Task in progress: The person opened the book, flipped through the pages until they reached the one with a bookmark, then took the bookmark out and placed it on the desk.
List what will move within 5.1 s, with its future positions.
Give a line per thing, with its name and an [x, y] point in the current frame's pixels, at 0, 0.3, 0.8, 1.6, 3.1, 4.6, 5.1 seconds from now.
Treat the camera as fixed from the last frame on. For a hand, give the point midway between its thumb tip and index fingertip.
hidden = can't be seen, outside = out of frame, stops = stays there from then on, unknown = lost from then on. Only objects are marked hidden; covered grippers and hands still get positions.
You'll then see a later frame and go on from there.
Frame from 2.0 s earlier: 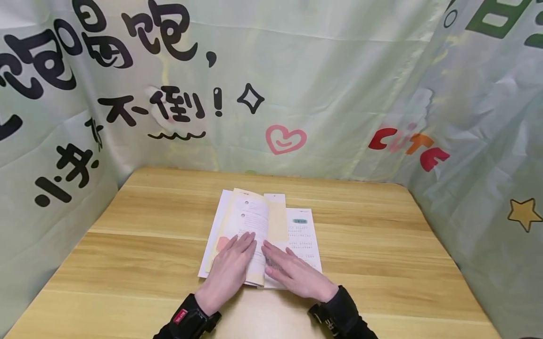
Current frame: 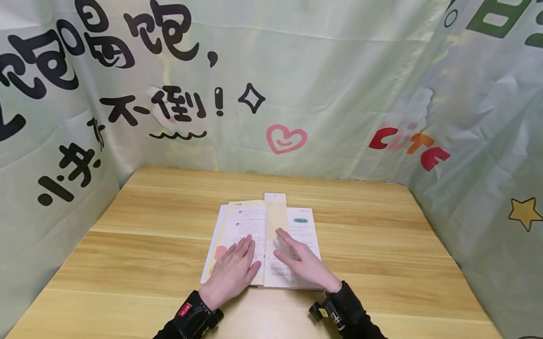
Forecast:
beige and white bookmark: [276, 223] [276, 223] [276, 223] [276, 223] [271, 226] [287, 223] [302, 221]
right hand: [281, 241] [284, 235] [288, 218] [296, 213] [293, 212] [303, 220] [320, 218]

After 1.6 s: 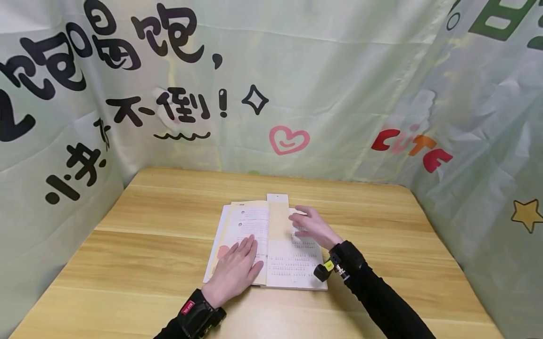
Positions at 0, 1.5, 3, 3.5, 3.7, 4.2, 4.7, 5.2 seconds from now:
beige and white bookmark: [278, 225] [278, 223] [293, 221] [308, 219] [315, 218] [329, 219] [335, 223] [335, 226]
right hand: [298, 213] [295, 213] [306, 221] [322, 218] [328, 218] [343, 219] [349, 222] [349, 224]

